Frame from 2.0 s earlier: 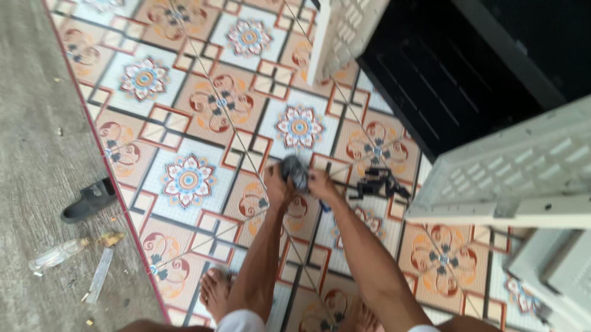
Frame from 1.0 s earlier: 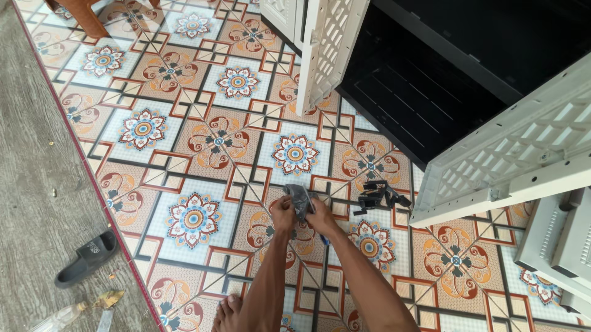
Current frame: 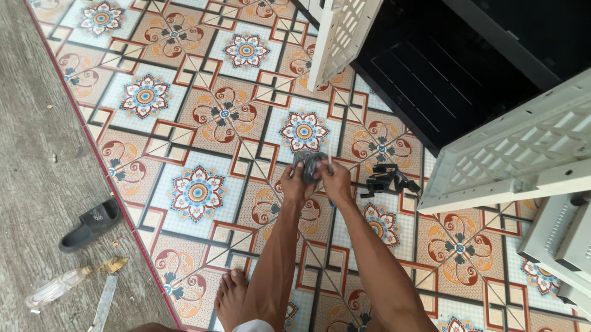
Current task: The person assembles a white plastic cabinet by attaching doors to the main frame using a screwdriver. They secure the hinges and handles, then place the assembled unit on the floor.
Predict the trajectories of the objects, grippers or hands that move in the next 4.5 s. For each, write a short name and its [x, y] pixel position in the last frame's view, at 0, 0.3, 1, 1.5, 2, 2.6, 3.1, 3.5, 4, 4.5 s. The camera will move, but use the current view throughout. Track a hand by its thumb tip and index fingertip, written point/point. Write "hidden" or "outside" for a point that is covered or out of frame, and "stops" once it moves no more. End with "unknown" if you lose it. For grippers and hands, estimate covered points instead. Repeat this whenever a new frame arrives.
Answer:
blue-handled screwdriver: [331, 183] [333, 171] [335, 153] [387, 41] [393, 2] outside outside outside outside outside
small gray plastic bag: [311, 166] [299, 155] [256, 116] [265, 125] stops
white plastic cabinet door: [340, 41] [340, 41] [340, 41] [340, 41] [340, 41] outside outside stops
left hand: [300, 165]/[303, 166] [284, 156]/[285, 153] [263, 143]/[254, 140] [318, 35]/[323, 29] outside outside outside outside outside outside
right hand: [318, 163]/[316, 164] [332, 147]/[322, 147] [327, 135]/[320, 134] [378, 18]/[377, 20] outside outside outside outside outside outside

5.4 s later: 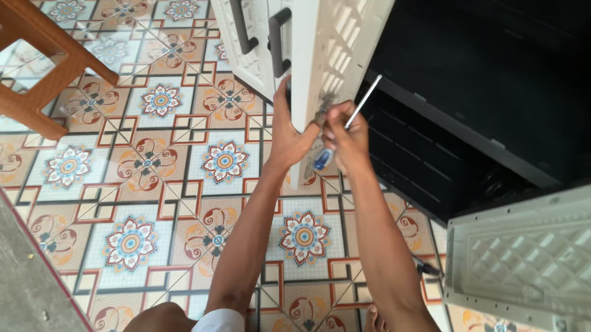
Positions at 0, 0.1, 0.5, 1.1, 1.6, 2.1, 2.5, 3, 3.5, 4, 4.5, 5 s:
blue-handled screwdriver: [346, 125] [361, 133] [376, 164] [396, 145] [377, 148] [364, 143] [364, 140] [376, 130] [382, 123] [383, 119] [378, 124] [389, 118]
white plastic cabinet door: [330, 74] [328, 72] [359, 76] [389, 73] [331, 71] [330, 70] [331, 69] [331, 67] [334, 55] [337, 50] stops
dark gray door handle: [288, 94] [285, 93] [318, 107] [338, 109] [291, 83] [291, 81] [292, 81] [293, 82] [295, 85] [293, 87] [292, 90] [298, 93]
left hand: [314, 122]/[284, 77] [311, 121]/[284, 74] [354, 136]/[308, 89] [374, 141]/[323, 92] [317, 108]/[293, 62] [316, 110]/[294, 63] [317, 110]/[295, 63] [320, 111]/[291, 64] [321, 112]/[289, 69] [318, 115]/[287, 74] [316, 115]/[286, 73] [321, 119]/[288, 77]
right hand: [332, 111]/[334, 118] [356, 115]/[352, 130] [370, 162]/[367, 148] [386, 148]/[399, 122] [377, 165]/[376, 135] [365, 159]/[363, 130] [366, 159]/[363, 130] [383, 147]/[375, 120] [400, 130]/[398, 120] [412, 114]/[406, 120] [403, 139]/[409, 132] [417, 112]/[412, 126]

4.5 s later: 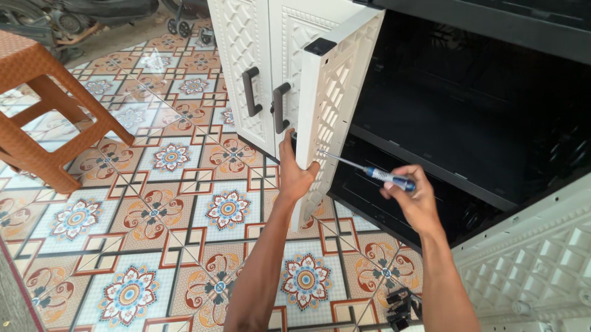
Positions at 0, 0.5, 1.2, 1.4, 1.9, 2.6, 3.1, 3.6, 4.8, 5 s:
right hand: [389, 183]/[394, 177] [398, 160]/[396, 172] [390, 171]/[391, 167] [392, 166]/[386, 175] [390, 178]/[400, 176] [399, 159]/[397, 171] [389, 171]/[399, 167] [384, 191]/[386, 175] [378, 173]/[379, 182] [386, 189]/[381, 182]

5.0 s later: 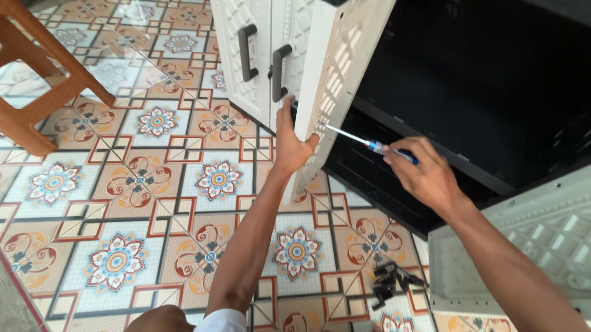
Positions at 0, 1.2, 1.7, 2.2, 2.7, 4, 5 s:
blue-handled screwdriver: [371, 144] [373, 135] [379, 155] [380, 166] [380, 159] [379, 152] [415, 187]
white plastic cabinet door: [333, 88] [326, 83] [335, 92] [344, 97] [347, 85] [340, 88] [388, 83]
dark gray door handle: [294, 111] [287, 103] [293, 111] [299, 118] [305, 124] [296, 122] [336, 137]
left hand: [314, 132]/[289, 93] [311, 131]/[286, 91] [315, 144]/[290, 105] [321, 149]/[293, 110] [323, 149]/[291, 110] [318, 145]/[289, 103] [367, 166]/[317, 123]
right hand: [389, 160]/[385, 153] [393, 151]/[393, 133] [396, 167]/[398, 160] [388, 176]/[389, 168] [395, 164]/[391, 164] [399, 165]/[402, 155] [422, 205]/[416, 203]

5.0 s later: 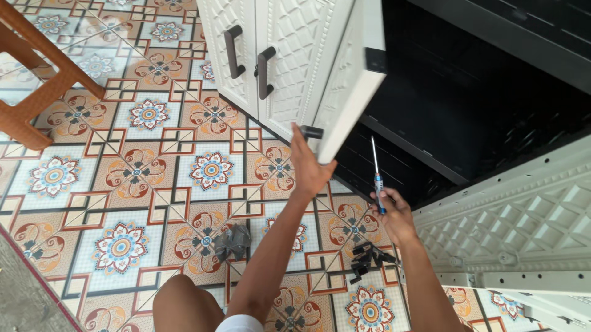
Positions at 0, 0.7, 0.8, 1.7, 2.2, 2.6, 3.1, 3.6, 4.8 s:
blue-handled screwdriver: [378, 179] [344, 152] [342, 152] [343, 127] [344, 131] [347, 140] stops
white plastic cabinet door: [351, 92] [310, 91] [310, 90] [311, 87] [314, 86] [319, 85] [316, 82] [316, 84] [320, 85]
dark gray door handle: [308, 136] [277, 112] [278, 112] [275, 113] [275, 113] [281, 113] [276, 110] [278, 112] [281, 113]
left hand: [335, 161]/[292, 124] [298, 136]/[272, 101] [298, 136]/[272, 100] [296, 136]/[269, 99] [298, 136]/[270, 101] [299, 136]/[272, 101] [298, 131]/[272, 96] [299, 136]/[271, 102] [301, 137]/[276, 103]
right hand: [383, 194]/[379, 192] [357, 166]/[356, 154] [354, 164]/[353, 152] [363, 137]/[354, 124] [361, 145]/[366, 135] [362, 142]/[361, 154] [357, 144]/[354, 155] [365, 139]/[363, 151] [358, 149]/[364, 141]

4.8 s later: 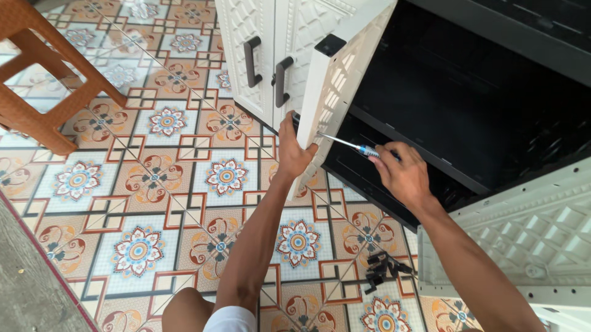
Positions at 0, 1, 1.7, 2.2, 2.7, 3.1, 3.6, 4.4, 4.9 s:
blue-handled screwdriver: [362, 149] [385, 150] [367, 149] [357, 148] [357, 146] [359, 152] [351, 159] [373, 190] [357, 188]
white plastic cabinet door: [335, 94] [357, 92] [333, 89] [328, 98] [329, 96] [331, 100] [327, 101] [380, 114] [364, 113]
dark gray door handle: [295, 122] [319, 136] [301, 122] [292, 118] [293, 116] [295, 123] [294, 124] [341, 155] [325, 151]
left hand: [315, 145]/[291, 112] [341, 159]/[307, 123] [323, 145]/[291, 109] [312, 142]/[289, 108] [313, 145]/[287, 111] [310, 146]/[285, 112] [314, 145]/[286, 113] [341, 166]/[336, 158] [323, 160]/[320, 146]
right hand: [374, 159]/[380, 151] [393, 141]/[394, 154] [375, 162]/[377, 149] [369, 158]/[374, 150] [365, 155]/[371, 149] [365, 146]/[364, 157] [353, 160]/[355, 172] [352, 195]/[364, 193] [340, 191]/[347, 193]

